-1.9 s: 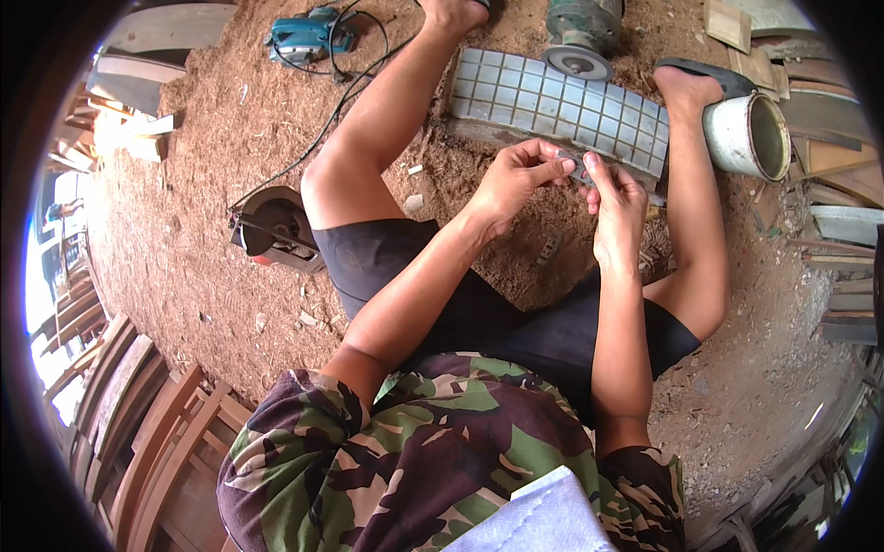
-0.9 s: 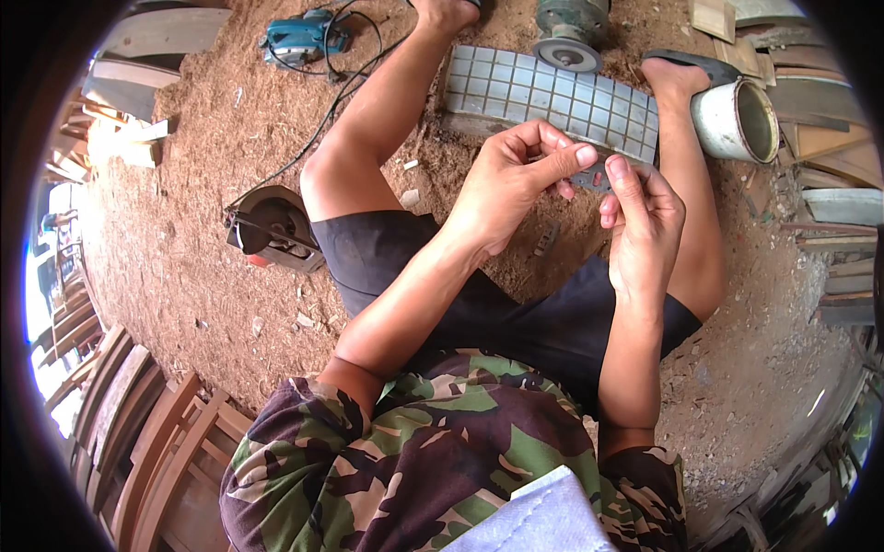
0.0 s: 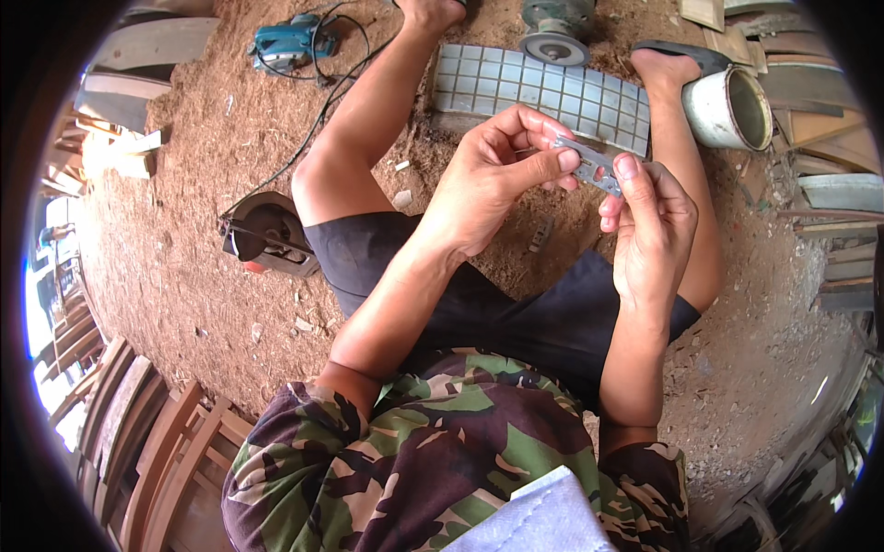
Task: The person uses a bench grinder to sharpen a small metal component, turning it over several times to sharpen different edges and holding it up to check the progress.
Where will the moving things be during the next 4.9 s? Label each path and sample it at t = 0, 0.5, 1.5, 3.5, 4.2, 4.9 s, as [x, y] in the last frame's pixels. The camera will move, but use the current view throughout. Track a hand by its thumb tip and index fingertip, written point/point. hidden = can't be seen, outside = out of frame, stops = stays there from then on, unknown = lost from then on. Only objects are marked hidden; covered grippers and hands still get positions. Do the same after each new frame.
small flat metal planer blade: [593, 166] [592, 167] [550, 179] hidden hidden [763, 121]
left hand: [570, 155]/[565, 140] [561, 152]/[559, 137] [527, 170]/[519, 140] unknown
right hand: [628, 156]/[611, 169] [633, 156]/[608, 170] [546, 159]/[555, 158] [524, 213]/[526, 200] [560, 211]/[554, 199] [751, 122]/[758, 119]

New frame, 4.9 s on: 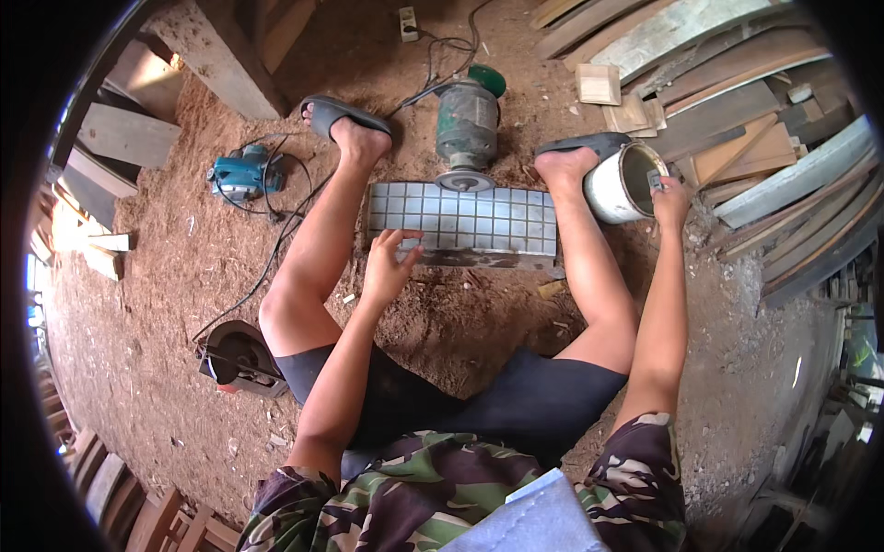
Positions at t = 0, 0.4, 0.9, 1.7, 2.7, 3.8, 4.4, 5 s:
small flat metal planer blade: [655, 182] [604, 190] [514, 208] [489, 202] [492, 185] [493, 183] [490, 187] [487, 193]
right hand: [643, 188]/[650, 182] [630, 178]/[633, 178] [520, 208]/[518, 204] [493, 200]/[497, 196] [500, 183]/[503, 177] [501, 181]/[505, 174] [499, 184]/[502, 179] [500, 189]/[503, 186]

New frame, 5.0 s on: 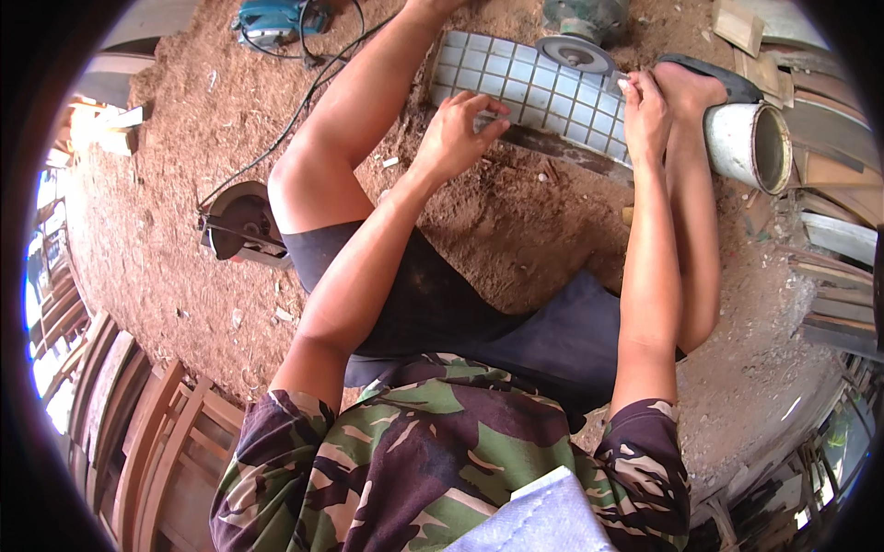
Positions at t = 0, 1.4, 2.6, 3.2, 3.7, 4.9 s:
small flat metal planer blade: [617, 80] [635, 213] [554, 89] [542, 68] [543, 66] [562, 70]
left hand: [509, 123]/[506, 110] [578, 209]/[586, 207] [538, 86]/[536, 87] [523, 66]/[514, 65] [521, 65]/[514, 63] [538, 63]/[531, 61]
right hand: [635, 83]/[639, 81] [660, 198]/[654, 192] [581, 97]/[582, 89] [569, 73]/[567, 73] [569, 71]/[569, 72] [585, 76]/[586, 80]

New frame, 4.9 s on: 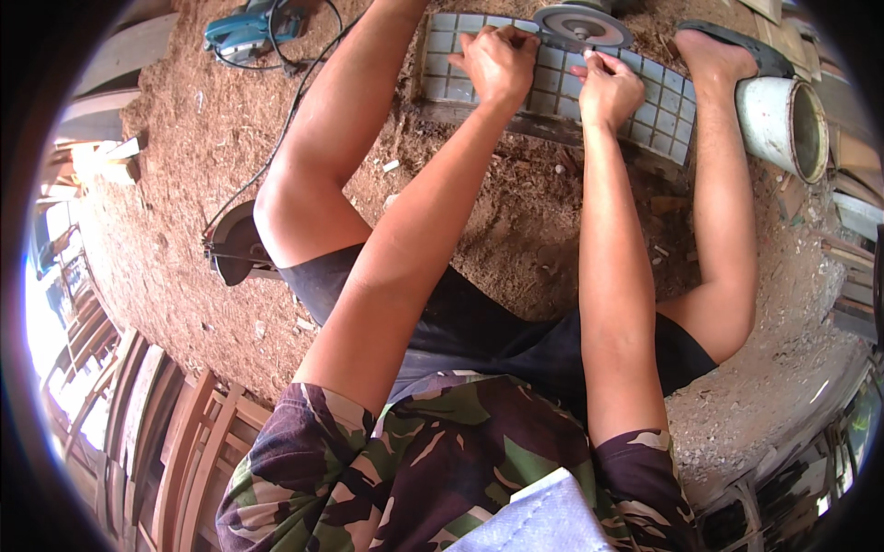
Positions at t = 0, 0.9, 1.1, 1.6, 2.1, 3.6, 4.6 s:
small flat metal planer blade: [562, 44] [588, 52] [594, 53] [587, 51] [568, 46] [547, 40] [587, 51]
left hand: [534, 40]/[525, 39] [562, 49]/[552, 46] [568, 51]/[558, 49] [559, 48]/[550, 47] [540, 44]/[532, 43] [519, 38]/[510, 40] [558, 49]/[548, 49]
right hand: [589, 50]/[590, 54] [613, 59]/[614, 61] [619, 61]/[620, 63] [611, 59]/[611, 62] [595, 54]/[596, 57] [575, 45]/[575, 48] [613, 59]/[613, 63]

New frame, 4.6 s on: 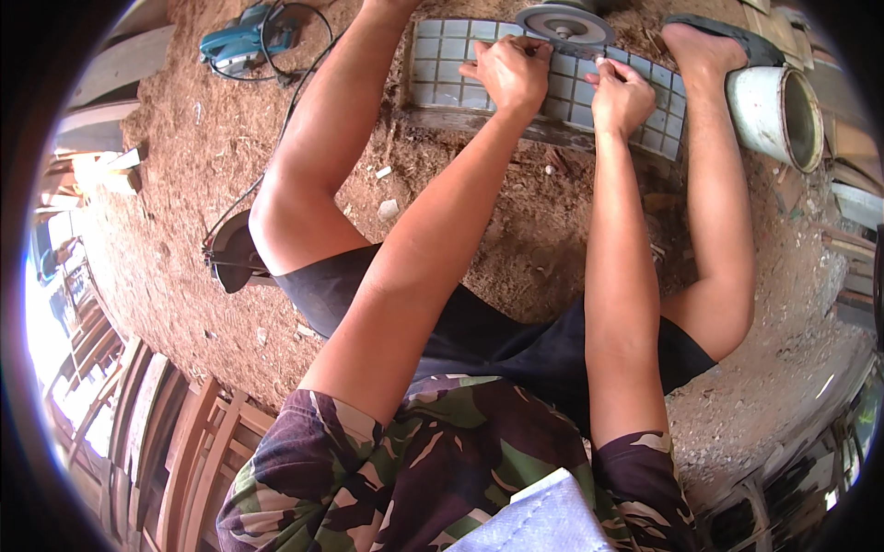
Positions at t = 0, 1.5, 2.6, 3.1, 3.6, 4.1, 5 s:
small flat metal planer blade: [575, 51] [547, 45] [524, 41] [548, 44] [567, 49] [606, 63] [644, 309]
left hand: [546, 50]/[536, 51] [517, 44]/[512, 46] [496, 43]/[491, 45] [519, 45]/[512, 45] [538, 45]/[529, 45] [578, 55]/[569, 57] [696, 217]/[755, 195]
right hand: [601, 57]/[602, 61] [575, 51]/[578, 53] [553, 45]/[555, 46] [575, 49]/[577, 52] [592, 54]/[593, 57] [630, 74]/[630, 77] [575, 356]/[608, 386]

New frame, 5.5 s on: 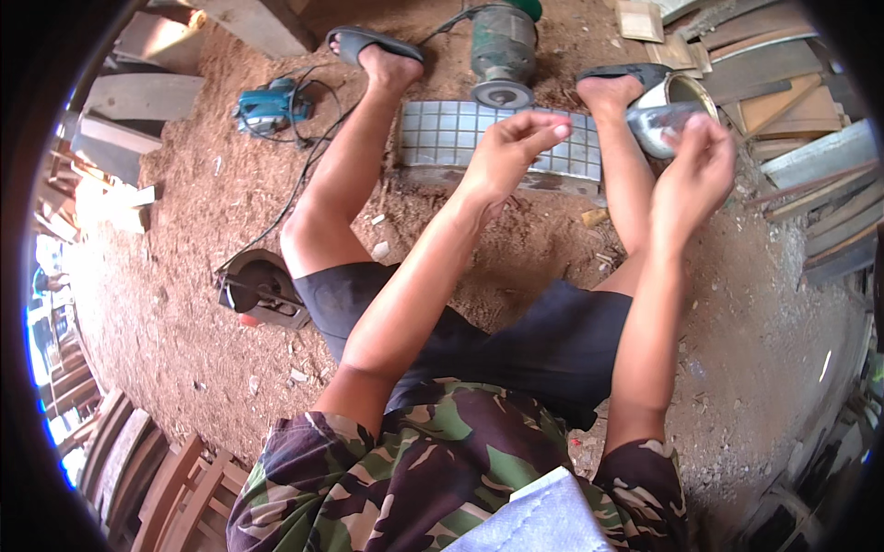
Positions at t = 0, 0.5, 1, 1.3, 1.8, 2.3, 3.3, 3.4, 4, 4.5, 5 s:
small flat metal planer blade: [662, 119] [578, 122] [522, 129] [487, 124] [484, 117] [484, 116] [492, 115] [494, 115] [498, 115] [502, 116] [510, 118]
left hand: [563, 133]/[566, 125] [521, 172]/[521, 178] [503, 134]/[504, 134] [470, 122]/[461, 121] [467, 119]/[460, 119] [464, 120]/[457, 120] [472, 117]/[465, 117] [473, 117]/[466, 117] [478, 116]/[471, 117] [482, 117]/[474, 117] [489, 119]/[482, 119]
right hand: [690, 121]/[691, 117] [707, 115]/[707, 114] [542, 128]/[540, 126] [505, 124]/[507, 124] [504, 117]/[506, 118] [504, 116]/[506, 117] [512, 117]/[515, 117] [512, 117]/[516, 118] [517, 117]/[520, 120] [521, 118]/[524, 120] [529, 119]/[531, 121]

